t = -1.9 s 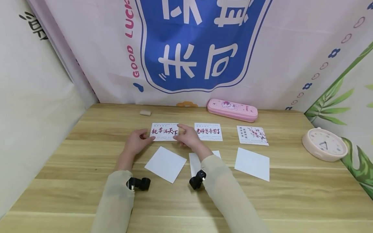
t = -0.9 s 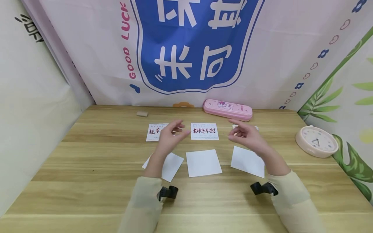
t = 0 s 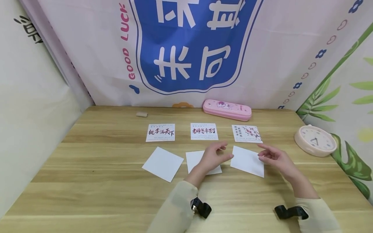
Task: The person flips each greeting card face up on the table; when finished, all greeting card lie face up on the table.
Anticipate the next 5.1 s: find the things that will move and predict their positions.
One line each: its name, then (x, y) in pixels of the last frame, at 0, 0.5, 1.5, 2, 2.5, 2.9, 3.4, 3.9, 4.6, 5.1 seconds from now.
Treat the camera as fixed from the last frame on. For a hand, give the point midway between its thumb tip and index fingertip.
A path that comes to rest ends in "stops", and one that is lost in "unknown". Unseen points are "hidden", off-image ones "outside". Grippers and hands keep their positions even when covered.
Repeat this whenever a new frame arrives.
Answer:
sunflower greeting card: (248, 161) (248, 160) (249, 162) (248, 163) (248, 163) (248, 163) (247, 161) (247, 158) (248, 154) (247, 152)
left hand: (225, 148) (227, 158) (228, 162) (229, 163) (229, 164) (229, 164) (227, 160) (227, 157) (228, 151) (224, 149)
right hand: (253, 151) (257, 156) (256, 158) (257, 159) (256, 160) (257, 159) (257, 156) (257, 157) (258, 154) (256, 150)

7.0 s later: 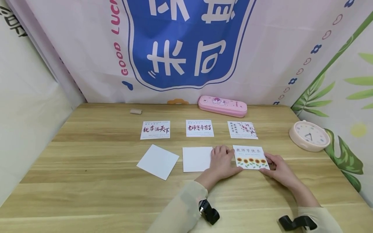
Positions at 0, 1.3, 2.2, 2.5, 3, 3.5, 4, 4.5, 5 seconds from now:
left hand: (233, 158) (233, 154) (189, 144) (180, 150) (179, 158) stops
right hand: (256, 160) (258, 155) (212, 148) (208, 152) (205, 155) (205, 155) (205, 155) (205, 159) (205, 158)

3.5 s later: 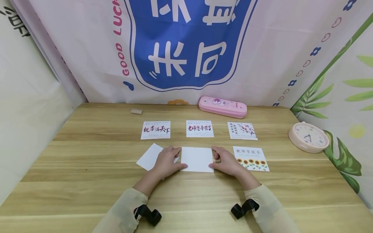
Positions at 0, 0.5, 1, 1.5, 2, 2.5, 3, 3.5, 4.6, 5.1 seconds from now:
peach greeting card with white back: (197, 159) (197, 159) (197, 160) (196, 160) (197, 160) (198, 158) (198, 158) (199, 157) (200, 149) (199, 150)
left hand: (179, 157) (180, 159) (179, 160) (179, 159) (180, 160) (180, 156) (179, 157) (178, 156) (179, 150) (179, 149)
right hand: (205, 156) (205, 155) (205, 159) (205, 159) (205, 159) (206, 164) (206, 162) (207, 154) (211, 149) (210, 147)

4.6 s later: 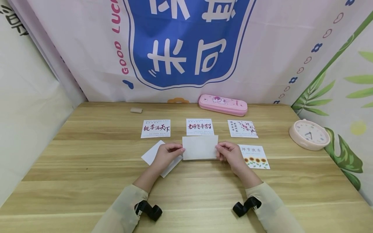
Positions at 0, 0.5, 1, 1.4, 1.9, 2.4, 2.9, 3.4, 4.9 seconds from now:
peach greeting card with white back: (200, 148) (199, 148) (199, 146) (199, 147) (200, 151) (200, 155) stops
left hand: (179, 149) (179, 147) (178, 144) (178, 146) (184, 156) (183, 163) (186, 159) (185, 160) (183, 155)
right hand: (211, 147) (210, 145) (209, 144) (209, 145) (206, 154) (208, 157) (209, 158) (209, 157) (210, 154)

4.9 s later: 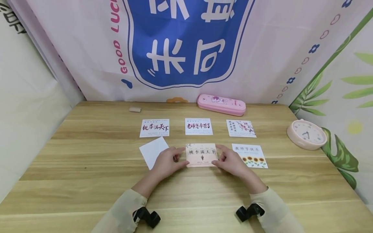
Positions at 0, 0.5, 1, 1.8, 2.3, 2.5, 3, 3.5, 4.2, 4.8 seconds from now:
white greeting card with red calligraphy: (155, 153) (155, 153) (155, 153) (156, 158) (155, 159) (154, 159) (154, 159) (152, 161) stops
left hand: (182, 155) (156, 145) (145, 148) (145, 154) (142, 157) (141, 158) (140, 159) (139, 154) (139, 160) (138, 161)
right hand: (209, 153) (195, 144) (164, 148) (160, 159) (161, 158) (161, 158) (159, 163) (161, 161) stops

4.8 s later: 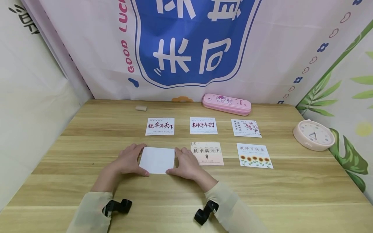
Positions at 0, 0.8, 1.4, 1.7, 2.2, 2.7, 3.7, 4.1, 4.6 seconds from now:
white greeting card with red calligraphy: (157, 160) (157, 156) (159, 149) (160, 149) (159, 147) (160, 147) (158, 149) (156, 153) (156, 155)
left hand: (144, 158) (142, 149) (141, 145) (141, 145) (141, 146) (142, 144) (143, 152) (142, 157) (140, 158)
right hand: (167, 159) (167, 152) (168, 150) (171, 148) (171, 146) (171, 147) (164, 153) (161, 159) (162, 160)

